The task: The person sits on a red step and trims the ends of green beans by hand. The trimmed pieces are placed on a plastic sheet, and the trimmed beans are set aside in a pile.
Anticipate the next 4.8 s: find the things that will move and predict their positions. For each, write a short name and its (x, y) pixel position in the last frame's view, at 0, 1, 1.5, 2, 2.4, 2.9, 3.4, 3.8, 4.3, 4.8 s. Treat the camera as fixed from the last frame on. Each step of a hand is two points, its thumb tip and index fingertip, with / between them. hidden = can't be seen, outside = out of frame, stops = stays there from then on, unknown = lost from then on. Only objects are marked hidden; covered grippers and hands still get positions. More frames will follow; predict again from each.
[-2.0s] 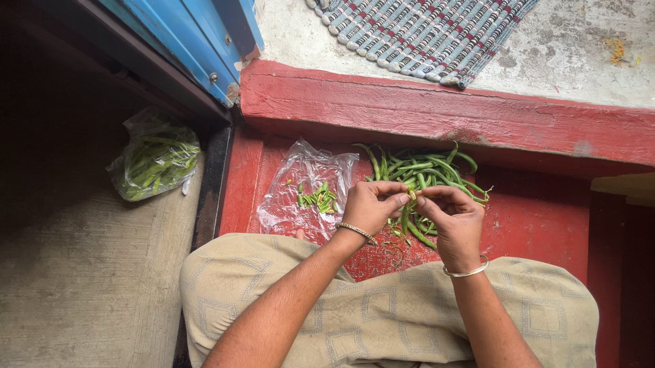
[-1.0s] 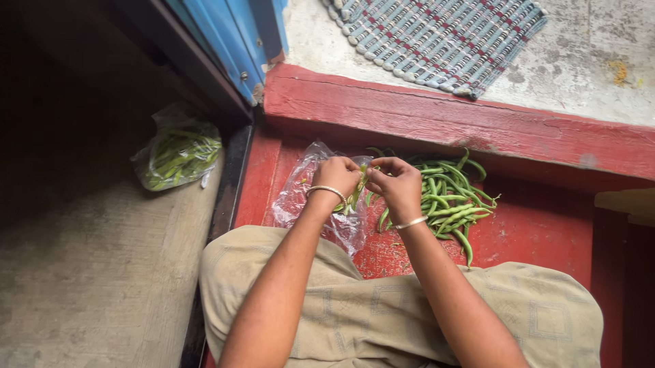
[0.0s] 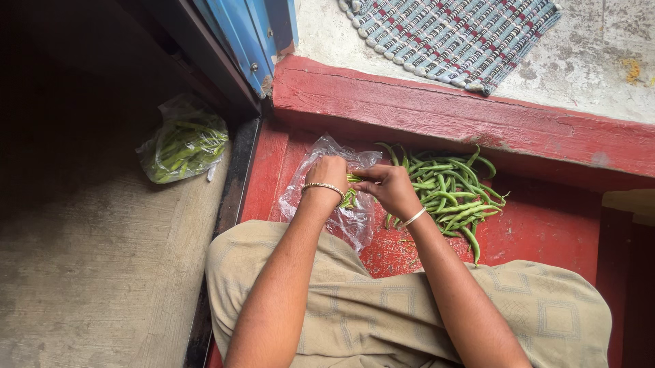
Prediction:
green bean: (353, 178) (373, 172) (343, 178) (354, 170) (384, 162) (356, 175) (360, 159) (371, 152) (356, 147) (365, 165)
left hand: (348, 183)/(342, 174) (369, 176)/(377, 173) (339, 179)/(343, 136) (343, 174)/(342, 179) (380, 166)/(383, 167) (357, 177)/(357, 132) (353, 160)/(350, 162) (369, 155)/(374, 144) (355, 150)/(363, 150) (367, 170)/(365, 162)
right hand: (358, 184)/(355, 173) (378, 156)/(376, 151) (351, 187)/(349, 172) (356, 176)/(352, 170) (360, 181)/(358, 180) (365, 172)/(360, 164) (364, 161)/(359, 151) (375, 153)/(377, 141) (351, 186)/(356, 180) (375, 164)/(375, 157)

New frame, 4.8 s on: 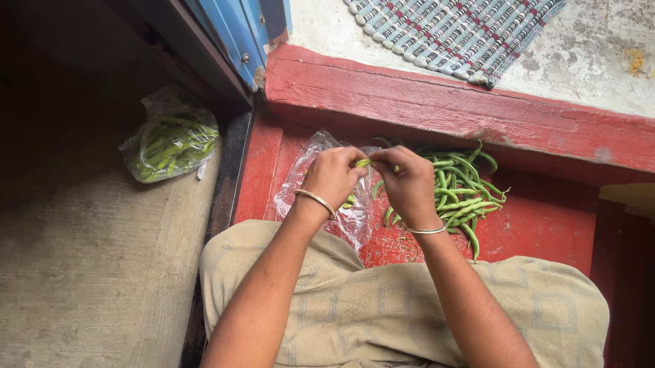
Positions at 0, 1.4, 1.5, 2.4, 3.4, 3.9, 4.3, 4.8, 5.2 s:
green bean: hidden hidden hidden (489, 203) (498, 201) (461, 195) (435, 204) (508, 192) (456, 199)
left hand: (365, 168)/(363, 159) (353, 170)/(357, 170) (353, 170)/(357, 170) (413, 199)/(426, 194) (429, 236)/(421, 237) (439, 220)/(429, 223) (423, 213)/(422, 213) (412, 225)/(413, 229) (423, 214)/(428, 203)
right hand: (373, 162)/(374, 155) (361, 181)/(362, 173) (361, 194)/(362, 191) (492, 185)/(488, 177) (523, 186)/(518, 181) (469, 193)/(480, 181) (443, 212)/(442, 201) (532, 183)/(529, 175) (470, 194)/(470, 185)

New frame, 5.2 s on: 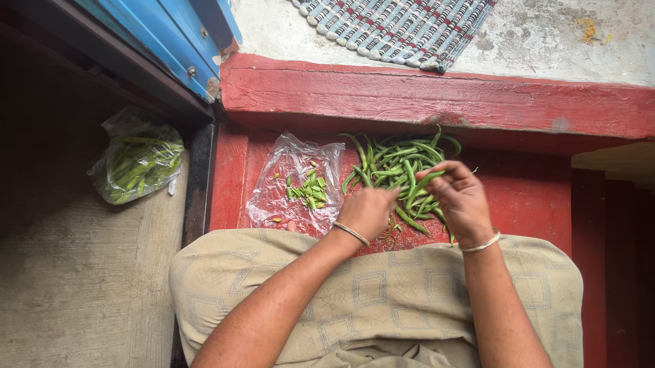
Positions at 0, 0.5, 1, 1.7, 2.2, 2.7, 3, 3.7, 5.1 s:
green bean: (423, 183) (393, 191) (415, 186) (417, 189) (395, 183) (384, 185) (379, 182) (340, 173) (397, 200)
left hand: (394, 202)/(398, 191) (388, 201)/(388, 197) (407, 193)/(409, 181) (407, 196)/(413, 188) (401, 190)/(398, 183) (389, 190)/(387, 190) (380, 186)/(375, 187) (344, 186)/(340, 183) (393, 200)/(387, 202)
right hand: (435, 177)/(434, 168) (399, 202)/(395, 188) (428, 185)/(420, 177) (442, 181)/(436, 173) (410, 194)/(410, 180) (396, 195)/(398, 177) (398, 180)/(394, 169) (352, 180)/(348, 166) (404, 203)/(404, 193)

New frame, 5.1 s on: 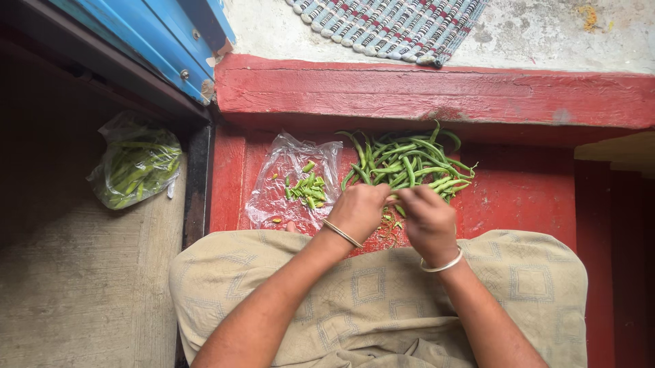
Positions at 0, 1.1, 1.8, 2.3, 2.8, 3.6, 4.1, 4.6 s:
green bean: (392, 197) (376, 189) (320, 170) (379, 194) (382, 190) (379, 185) (383, 193) (389, 188)
left hand: (388, 198)/(383, 200) (385, 189)/(383, 181) (315, 176)/(308, 176) (379, 195)/(374, 194) (381, 190)/(384, 191) (377, 181)/(381, 177) (385, 189)/(385, 183) (380, 180)/(384, 176)
right hand: (399, 201)/(399, 191) (392, 195)/(391, 179) (330, 185)/(326, 166) (383, 193)/(383, 189) (389, 190)/(387, 185) (391, 202)/(382, 209) (383, 198)/(388, 194) (402, 189)/(399, 183)

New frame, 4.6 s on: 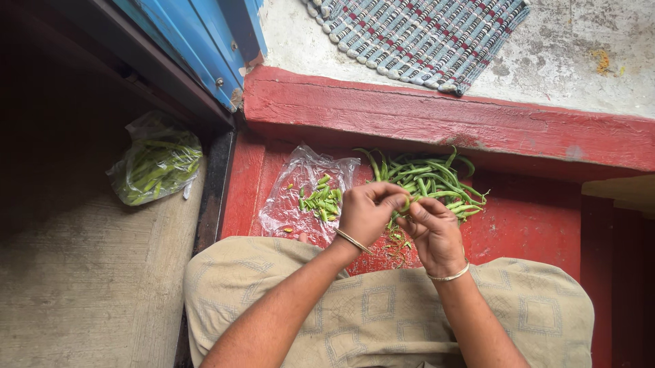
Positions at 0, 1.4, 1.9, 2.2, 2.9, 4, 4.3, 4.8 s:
green bean: (405, 204) (371, 188) (325, 180) (342, 184) hidden hidden hidden hidden
green bean: hidden hidden hidden hidden hidden (399, 206) (399, 192) (412, 191)
left hand: (399, 196)/(402, 192) (368, 192)/(370, 186) (324, 183)/(322, 179) (340, 185)/(339, 179) (317, 187)/(315, 186) (327, 153)/(328, 154) (387, 190)/(389, 182) (404, 191)/(404, 186)
right hand: (417, 206)/(415, 200) (379, 189)/(381, 181) (350, 185)/(348, 179) (345, 187)/(345, 180) (406, 243)/(416, 249) (395, 204)/(398, 195) (405, 197)/(408, 190) (419, 195)/(421, 184)

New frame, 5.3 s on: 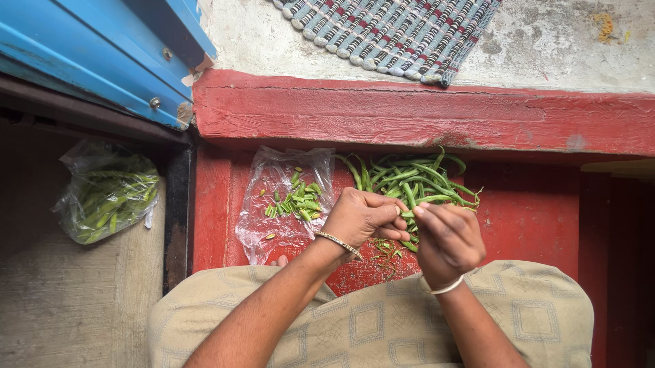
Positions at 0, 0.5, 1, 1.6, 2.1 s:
green bean: (407, 214) (402, 213) (480, 189) (429, 200) (399, 203)
left hand: (398, 207)/(405, 211) (395, 208)/(401, 207) (381, 220)/(383, 220) (400, 219)/(394, 221) (392, 209)/(386, 207)
right hand: (417, 213)/(419, 208) (407, 218)/(406, 202) (514, 174)/(514, 167) (442, 188)/(441, 182) (406, 209)/(399, 203)

